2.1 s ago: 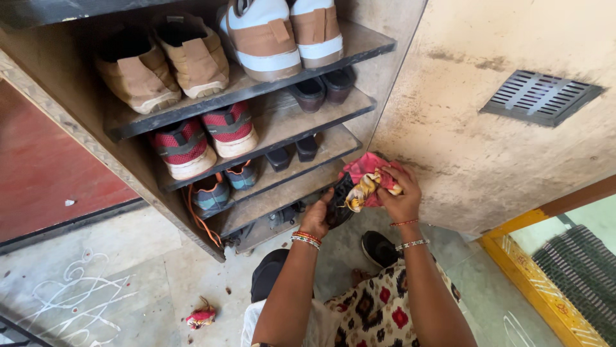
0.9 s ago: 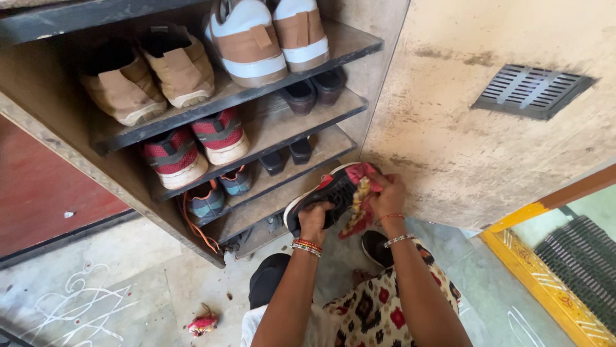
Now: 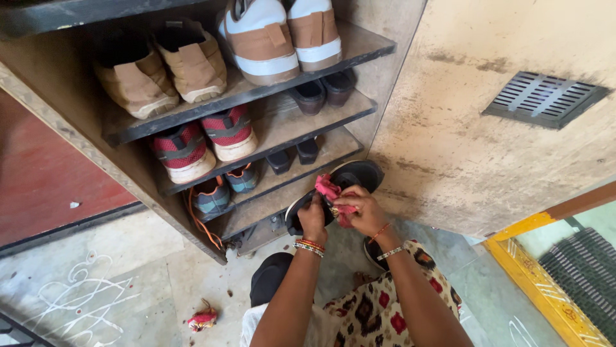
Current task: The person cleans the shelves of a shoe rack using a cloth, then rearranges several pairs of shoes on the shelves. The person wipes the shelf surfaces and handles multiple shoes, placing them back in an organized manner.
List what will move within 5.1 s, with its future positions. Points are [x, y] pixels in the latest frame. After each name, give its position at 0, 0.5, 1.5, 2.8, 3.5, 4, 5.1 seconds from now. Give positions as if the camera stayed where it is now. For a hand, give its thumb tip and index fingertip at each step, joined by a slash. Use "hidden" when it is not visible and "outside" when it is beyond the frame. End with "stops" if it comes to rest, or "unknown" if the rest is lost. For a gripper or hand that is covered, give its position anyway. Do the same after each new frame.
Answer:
pink and yellow cloth: [333, 197] [343, 189] [341, 206] [339, 195] [356, 212] [350, 214] [358, 203]
left hand: [318, 193]/[322, 195] [321, 191]/[324, 199] [318, 191]/[320, 201] [328, 194]/[322, 201] stops
right hand: [347, 211]/[338, 200] [355, 201]/[349, 183] [350, 198]/[349, 184] [346, 205]/[338, 193] [368, 198]/[365, 184] [360, 203]/[354, 188] [366, 198]/[367, 187]

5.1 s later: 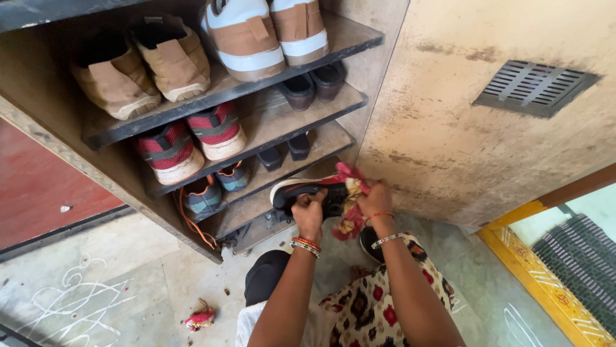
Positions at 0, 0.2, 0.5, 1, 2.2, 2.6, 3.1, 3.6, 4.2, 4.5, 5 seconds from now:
pink and yellow cloth: [351, 199] [348, 198] [339, 192] [334, 194] [346, 189] [334, 195] [332, 195] [334, 197] [340, 200] [333, 196] [335, 197]
right hand: [360, 194]/[361, 182] [356, 196]/[355, 181] [346, 198]/[341, 183] [342, 202]/[332, 186] [356, 192]/[354, 174] [340, 203]/[333, 189] [339, 203]/[331, 189] [338, 205]/[335, 190] [348, 194]/[346, 181] [339, 205]/[334, 190] [339, 201]/[335, 188]

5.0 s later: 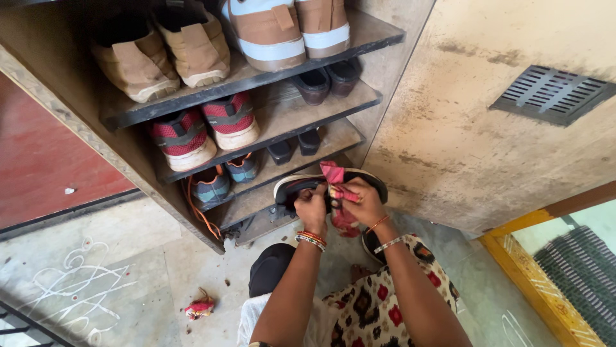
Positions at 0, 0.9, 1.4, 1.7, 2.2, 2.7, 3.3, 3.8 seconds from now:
black sneaker with white sole and red stripe: [328, 191] [318, 187] [314, 191] [311, 193] [306, 194] [302, 191] [297, 187] [297, 189]
pink and yellow cloth: [340, 195] [350, 194] [342, 199] [344, 211] [337, 205] [335, 202] [332, 197] [332, 205]
left hand: [323, 184]/[323, 191] [327, 187]/[324, 199] [328, 190]/[323, 197] [327, 191]/[319, 196] [317, 190]/[313, 187] [316, 189]/[310, 184] [306, 178]/[304, 179] [305, 179]/[302, 180]
right hand: [343, 199]/[340, 186] [354, 188]/[354, 178] [345, 193]/[342, 178] [346, 196]/[348, 186] [340, 202]/[333, 190] [342, 201]/[331, 188] [340, 200]/[328, 189] [334, 198]/[331, 184]

